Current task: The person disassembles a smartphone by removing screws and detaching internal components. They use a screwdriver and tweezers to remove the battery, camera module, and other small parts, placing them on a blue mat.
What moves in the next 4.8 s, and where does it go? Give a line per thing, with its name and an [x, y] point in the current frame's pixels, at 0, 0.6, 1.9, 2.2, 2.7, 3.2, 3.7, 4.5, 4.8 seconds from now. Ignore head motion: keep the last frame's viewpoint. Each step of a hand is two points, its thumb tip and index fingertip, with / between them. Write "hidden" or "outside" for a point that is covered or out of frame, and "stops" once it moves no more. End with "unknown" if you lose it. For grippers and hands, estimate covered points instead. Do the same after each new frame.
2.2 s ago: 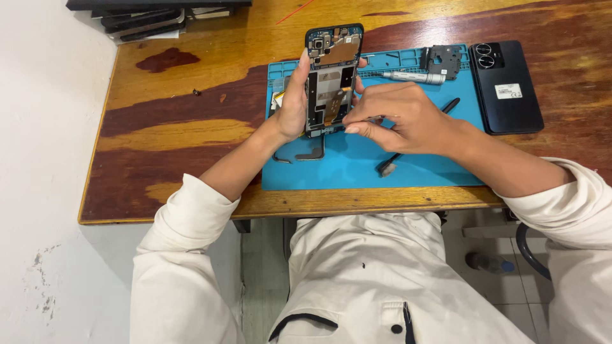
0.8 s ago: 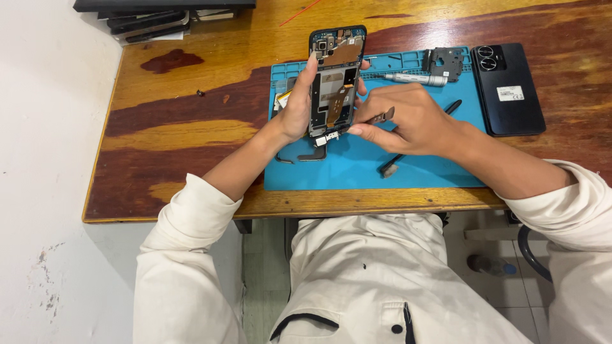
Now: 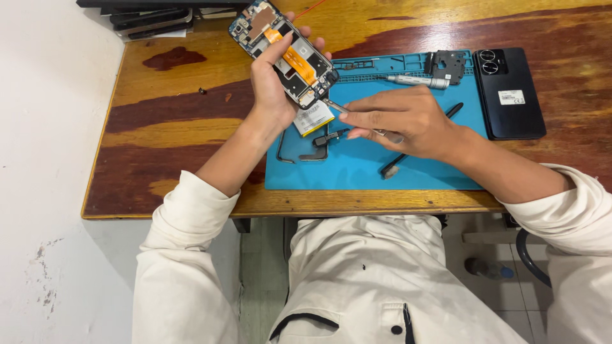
metal pry tool: [361, 120] [364, 108] stops
left hand: [285, 36]/[289, 12] [273, 34]/[281, 13] [272, 34]/[287, 15] [272, 33]/[287, 15] [272, 33]/[286, 15] [272, 32]/[288, 15] [269, 32]/[285, 15] [273, 34]/[290, 21] [275, 36]/[293, 21]
right hand: [351, 140]/[344, 119] [355, 118]/[353, 97] [356, 116]/[354, 99] [356, 114]/[353, 99] [355, 114]/[352, 99] [355, 116]/[351, 98] [356, 116]/[350, 102] stops

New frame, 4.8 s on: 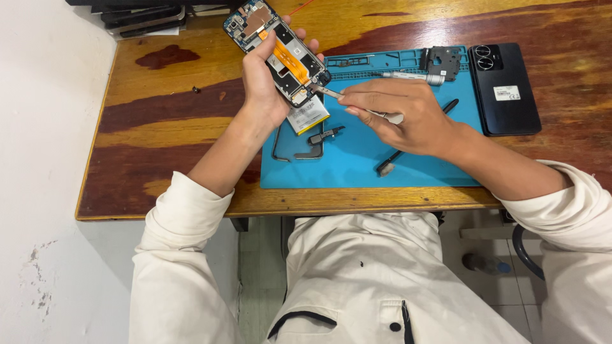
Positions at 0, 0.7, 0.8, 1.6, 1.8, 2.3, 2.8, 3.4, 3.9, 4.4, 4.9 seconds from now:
opened smartphone chassis: [276, 53] [277, 51] [276, 52] [272, 49] [273, 52] [287, 61] [277, 51] [274, 50] [278, 57] [296, 70] [307, 64]
metal pry tool: [356, 103] [358, 108] [361, 110] [358, 115] [351, 112] [358, 111] [360, 116] [354, 113] [364, 112] [368, 106] [385, 91]
orange flex cable: [286, 58] [286, 55] [286, 55] [281, 53] [281, 55] [293, 62] [284, 53] [282, 51] [287, 58] [304, 57] [319, 55]
left hand: [269, 33]/[287, 17] [260, 21]/[289, 15] [258, 22]/[287, 14] [251, 22]/[281, 15] [252, 24]/[282, 16] [269, 27]/[297, 33] [256, 16]/[291, 16] [252, 15]/[286, 15] [269, 25]/[292, 36] [292, 42]/[318, 54] [269, 31]/[325, 33]
right hand: [352, 113]/[342, 100] [351, 121]/[345, 101] [352, 120]/[345, 103] [347, 123]/[339, 107] [347, 124]/[343, 110] [351, 122]/[345, 105] [351, 128]/[346, 110] [349, 128]/[343, 109] [350, 118]/[347, 100] [351, 106]/[350, 88] [370, 92]/[358, 79]

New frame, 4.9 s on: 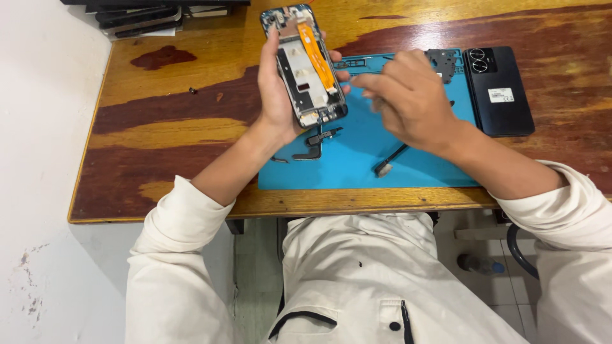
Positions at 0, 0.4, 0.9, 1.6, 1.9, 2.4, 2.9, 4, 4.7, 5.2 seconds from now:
opened smartphone chassis: [304, 66] [313, 79] [247, 36] [266, 40] [269, 41] [277, 47] [277, 55] [278, 43] [281, 49] [281, 49]
metal pry tool: [382, 93] [388, 94] [370, 127] [361, 133] [360, 131] [362, 132] [359, 137] [356, 123] [375, 117] [369, 116]
orange flex cable: [317, 57] [324, 71] [303, 106] [298, 129] stops
small black speaker module: [322, 137] [322, 137] [322, 137] [320, 137] [323, 136] [323, 139] [320, 142] [304, 124] stops
left hand: [267, 33]/[322, 35] [300, 46]/[335, 54] [226, 7]/[247, 12] [260, 16]/[278, 26] [264, 19]/[283, 28] [280, 16]/[293, 37] [297, 30]/[293, 40] outside/[302, 3] [260, 15]/[300, 5] [245, 9]/[307, 0]
right hand: [367, 94]/[355, 81] [351, 110]/[345, 99] [340, 112]/[339, 109] [332, 138]/[323, 116] [339, 143]/[337, 124] [341, 143]/[332, 129] [338, 144]/[334, 134] [341, 128]/[334, 119] [356, 140]/[358, 111] [345, 129]/[346, 111]

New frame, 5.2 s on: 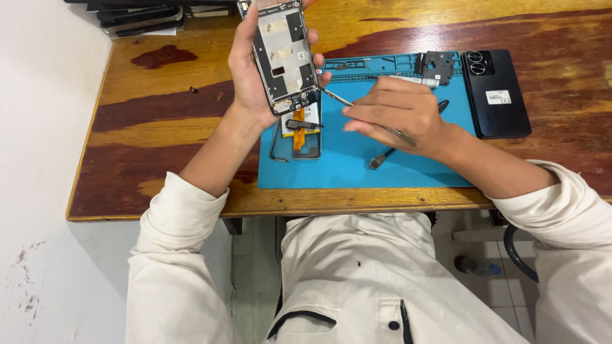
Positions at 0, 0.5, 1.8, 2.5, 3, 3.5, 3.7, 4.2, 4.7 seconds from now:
opened smartphone chassis: [282, 50] [277, 47] [266, 52] [267, 54] [272, 58] [270, 55] [270, 56] [284, 63] [275, 56]
metal pry tool: [368, 117] [368, 119] [373, 102] [369, 113] [372, 103] [379, 92] [381, 93] [393, 99] [393, 91]
left hand: [246, 9]/[308, 1] [238, 10]/[293, 20] [228, 15]/[277, 27] [232, 19]/[278, 36] [237, 27]/[288, 39] [231, 20]/[287, 38] [232, 20]/[286, 37] [249, 25]/[305, 44] [226, 19]/[290, 29]
right hand: [345, 129]/[346, 111] [364, 117]/[354, 112] [375, 94]/[352, 103] [369, 111]/[350, 111] [374, 96]/[350, 104] [386, 86]/[360, 96] [386, 89]/[363, 98] [398, 93]/[371, 99] [377, 88]/[371, 83]

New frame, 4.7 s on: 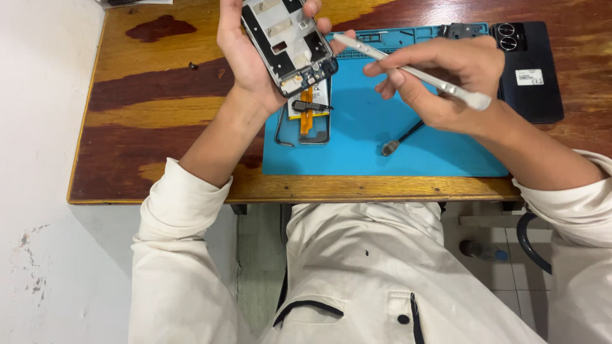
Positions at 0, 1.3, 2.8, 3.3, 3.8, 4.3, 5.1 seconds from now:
opened smartphone chassis: [281, 29] [278, 29] [283, 40] [280, 36] [273, 33] [282, 46] [292, 57]
metal pry tool: [411, 71] [397, 102] [375, 122] [361, 134] [349, 135] [367, 100] [365, 109]
left hand: outside outside [244, 6]/[311, 23] [235, 8]/[299, 21] [224, 2]/[284, 13] [251, 32]/[314, 34] [255, 58]/[331, 51]
right hand: [394, 67]/[387, 61] [371, 103]/[368, 90] [353, 129]/[350, 111] [342, 132]/[343, 116] [337, 135]/[334, 113] [346, 109]/[348, 92] [339, 120]/[351, 101]

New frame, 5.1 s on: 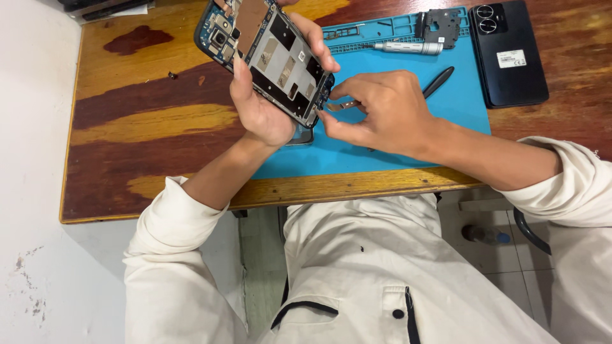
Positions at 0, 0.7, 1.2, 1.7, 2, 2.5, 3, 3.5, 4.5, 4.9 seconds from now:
opened smartphone chassis: [268, 59] [312, 56] [315, 58] [319, 60] [317, 59] [317, 59] [316, 59] [318, 58] [278, 32] [272, 48]
metal pry tool: [349, 104] [429, 48] [374, 58] [362, 70] [361, 70] [361, 66] [355, 72] [368, 66] [369, 71] [354, 91]
left hand: [229, 64]/[307, 49] [270, 10]/[354, 29] [278, 7]/[342, 5] [289, 22]/[354, 24] [276, 18]/[347, 15] [273, 16]/[343, 14] [273, 20]/[345, 12] [275, 17]/[350, 18] [218, 1]/[295, 4] [233, 29]/[288, 23]
right hand: [325, 118]/[335, 97] [427, 59]/[382, 40] [367, 59]/[365, 63] [354, 70]/[353, 78] [353, 74]/[352, 77] [354, 63]/[358, 77] [351, 66]/[349, 79] [355, 64]/[358, 79] [355, 85]/[350, 72] [336, 111]/[336, 75]

